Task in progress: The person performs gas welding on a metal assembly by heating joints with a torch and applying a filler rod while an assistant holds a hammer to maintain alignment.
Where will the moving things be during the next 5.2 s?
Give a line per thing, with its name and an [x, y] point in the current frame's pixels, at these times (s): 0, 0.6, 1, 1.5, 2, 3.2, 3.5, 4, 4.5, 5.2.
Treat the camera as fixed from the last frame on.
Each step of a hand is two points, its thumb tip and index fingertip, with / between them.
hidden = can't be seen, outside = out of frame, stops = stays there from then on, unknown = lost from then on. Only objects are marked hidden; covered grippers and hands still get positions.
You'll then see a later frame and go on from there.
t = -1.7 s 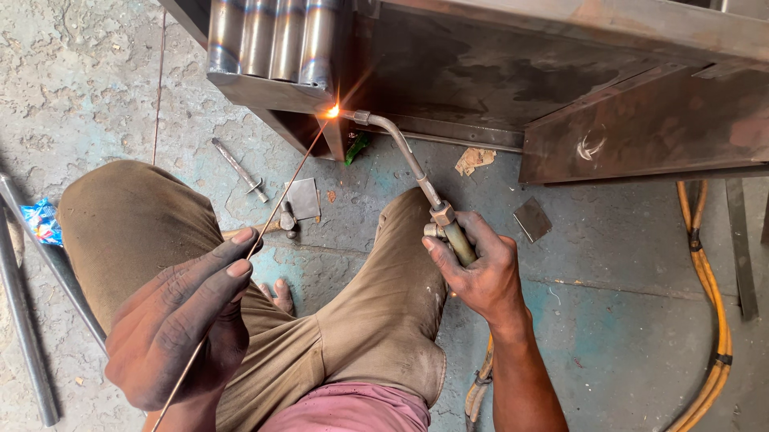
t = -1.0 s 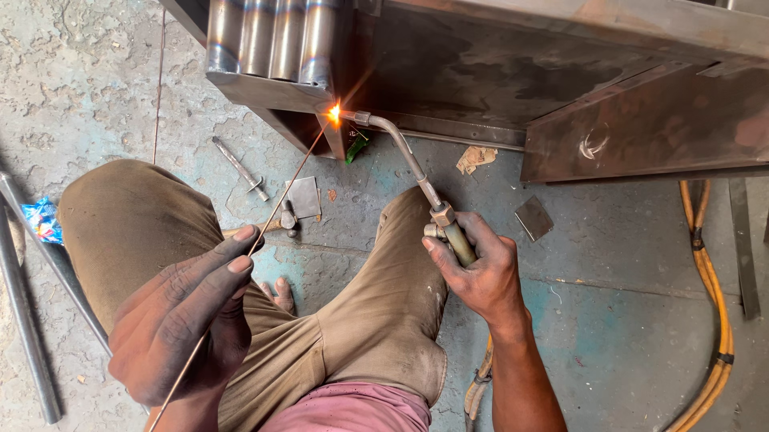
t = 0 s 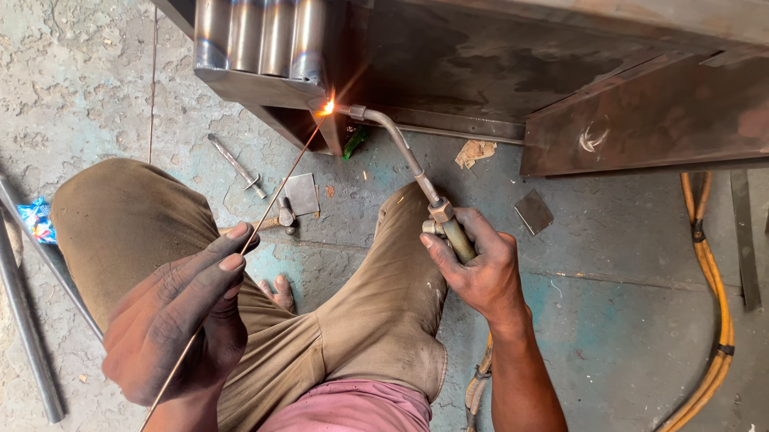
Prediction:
gas welding torch: [428, 191] [427, 194] [428, 196] [428, 197] [429, 200] [498, 203] [495, 275] [515, 290] [505, 333] [390, 376]
thin filler rod: [240, 254] [239, 253] [238, 253] [218, 253] [193, 268] outside outside [88, 149] [202, 137] [202, 137]
ball-peen hammer with wooden handle: [262, 223] [262, 223] [262, 223] [262, 223] [262, 223] [262, 223] [262, 223] [267, 240] [125, 203] [32, 112]
left hand: [234, 259]/[227, 254] [231, 254]/[223, 250] [227, 259]/[220, 252] [190, 291]/[192, 269] [177, 285]/[173, 264] outside outside [296, 221]/[291, 213] [215, 226]/[231, 184] [167, 166]/[177, 127]
right hand: [426, 238]/[441, 217] [428, 242]/[442, 218] [428, 243]/[442, 220] [427, 243]/[442, 220] [429, 249]/[443, 226] [467, 258]/[477, 248] [457, 317]/[474, 302] [453, 323]/[473, 316] [450, 354]/[476, 349] [330, 377]/[365, 374]

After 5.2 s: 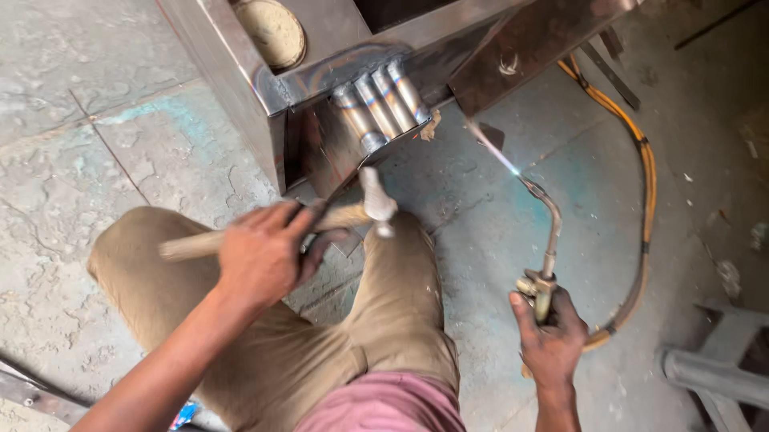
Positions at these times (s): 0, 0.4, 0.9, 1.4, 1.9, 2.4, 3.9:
gas welding torch: [549, 262] [433, 271] [430, 256] [434, 251] [435, 252] [436, 249] [443, 244]
ball-peen hammer with wooden handle: [288, 229] [274, 218] [264, 217] [257, 221] [248, 221] [247, 223] [251, 229]
left hand: [327, 234]/[321, 201] [341, 229]/[326, 196] [344, 230]/[325, 200] [345, 235]/[324, 203] [344, 231]/[321, 205] [343, 233]/[320, 207] [344, 244]/[321, 211]
right hand: [513, 294]/[530, 276] [430, 296]/[442, 279] [423, 280]/[437, 266] [424, 276]/[438, 263] [422, 279]/[437, 264] [421, 274]/[435, 261] [429, 272]/[438, 259]

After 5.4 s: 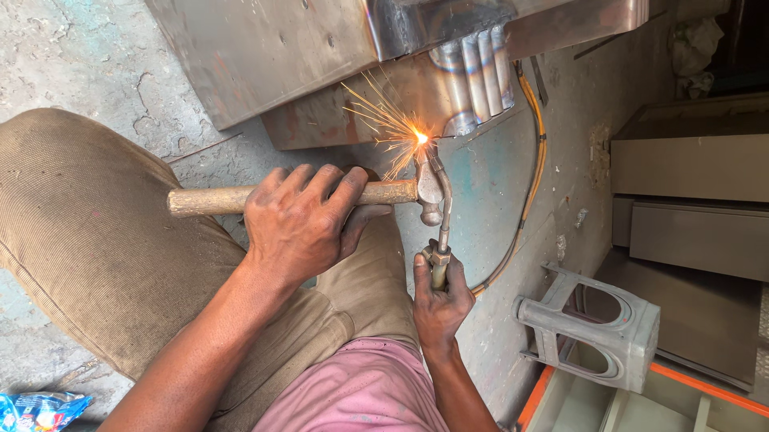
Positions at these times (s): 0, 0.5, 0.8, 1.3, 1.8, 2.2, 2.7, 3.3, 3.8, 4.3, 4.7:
gas welding torch: [443, 235] [443, 237] [480, 262] [530, 272] [527, 264] [536, 262] [526, 241] [481, 212] [468, 206] [428, 237] [410, 242]
thin filler rod: [186, 156] [186, 156] [186, 156] [186, 156] [186, 156] [186, 156] [186, 156] [186, 156] [125, 111] [39, 47] outside
ball-peen hammer with wooden handle: [310, 197] [317, 197] [328, 200] [351, 239] [424, 254] outside [673, 196] [269, 180] [285, 192] stops
left hand: [367, 222]/[360, 177] [370, 218]/[365, 178] [380, 213]/[364, 174] [365, 236]/[367, 197] [421, 227]/[386, 192] [624, 132]/[529, 100] [585, 122]/[494, 111] [287, 150]/[267, 155] [81, 52]/[60, 76] outside outside
right hand: [420, 258]/[435, 246] [420, 262]/[434, 250] [448, 276]/[455, 266] [493, 281]/[490, 274] [493, 277]/[489, 271] [503, 273]/[498, 268] [497, 255]/[493, 252] [448, 235]/[456, 231] [435, 233]/[443, 227] [405, 254]/[417, 252] [399, 271]/[420, 256]

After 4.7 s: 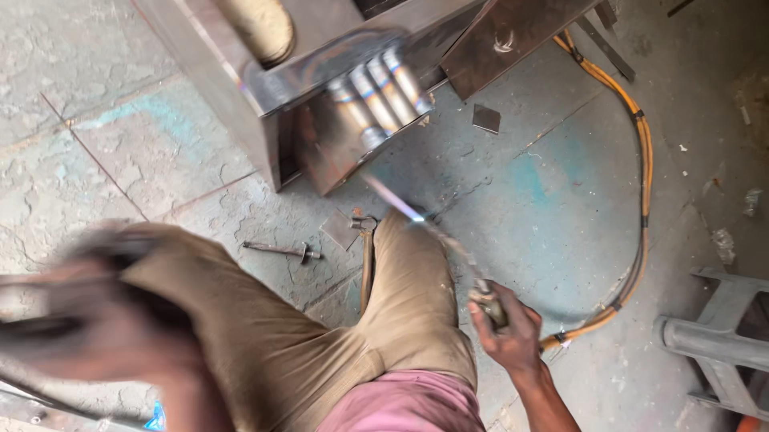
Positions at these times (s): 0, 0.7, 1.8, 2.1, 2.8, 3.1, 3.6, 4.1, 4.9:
gas welding torch: [475, 271] [428, 267] [429, 277] [420, 276] [416, 261] stops
thin filler rod: [150, 224] [234, 288] [227, 271] [219, 268] [225, 274] [228, 277] [230, 282] [231, 285] [226, 289]
left hand: [56, 257]/[56, 269] [263, 251]/[261, 237] [265, 234]/[260, 224] [255, 225]/[252, 215] [253, 217]/[247, 207] [256, 219]/[248, 208] [259, 221]/[252, 210] stops
right hand: [473, 301]/[488, 281] [416, 293]/[435, 277] [418, 299]/[440, 296] [409, 295]/[428, 284] [401, 279]/[419, 273] [402, 280]/[421, 272] stops

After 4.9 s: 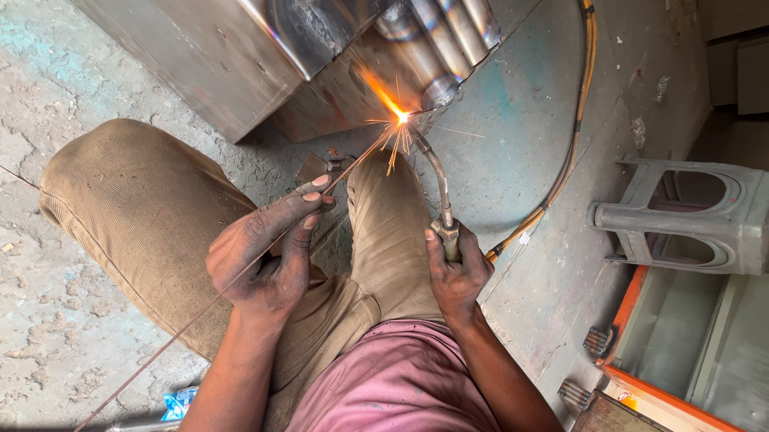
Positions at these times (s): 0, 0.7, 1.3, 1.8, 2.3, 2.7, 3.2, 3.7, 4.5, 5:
gas welding torch: [446, 212] [446, 214] [447, 213] [447, 212] [447, 210] [450, 212] [426, 214] [450, 196] [438, 220] [439, 220]
left hand: [317, 209]/[310, 200] [305, 208]/[298, 202] [308, 210]/[304, 199] [313, 212]/[309, 202] [312, 210]/[307, 204] [320, 205]/[313, 200] [269, 210]/[259, 196] [292, 199]/[285, 184] [300, 212]/[299, 202] [299, 209]/[295, 202]
right hand: [430, 233]/[448, 220] [430, 232]/[449, 220] [432, 233]/[451, 220] [432, 232]/[449, 219] [432, 231]/[451, 219] [434, 232]/[453, 220] [454, 239]/[473, 214] [456, 221]/[472, 198] [422, 244]/[438, 231] [422, 246]/[437, 234]

